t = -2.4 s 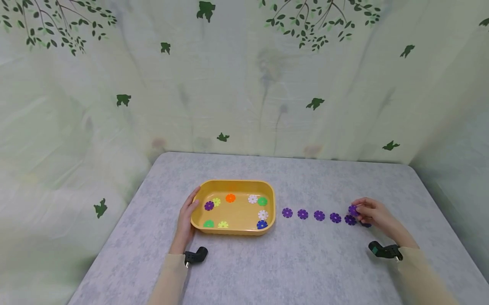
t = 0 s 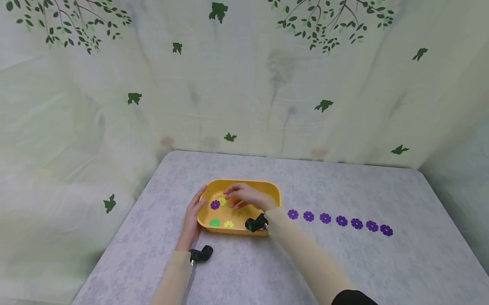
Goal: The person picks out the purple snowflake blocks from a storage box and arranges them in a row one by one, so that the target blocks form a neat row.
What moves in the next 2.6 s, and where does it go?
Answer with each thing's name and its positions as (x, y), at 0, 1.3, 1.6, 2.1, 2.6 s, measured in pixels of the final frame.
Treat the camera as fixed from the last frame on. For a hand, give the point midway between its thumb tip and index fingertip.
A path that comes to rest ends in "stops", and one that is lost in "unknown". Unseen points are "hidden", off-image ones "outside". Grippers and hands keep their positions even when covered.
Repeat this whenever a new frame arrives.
purple snowflake block: (215, 204) (217, 208) (223, 206) (249, 198) (301, 198)
right hand: (219, 195) (211, 206) (217, 202) (242, 193) (295, 192)

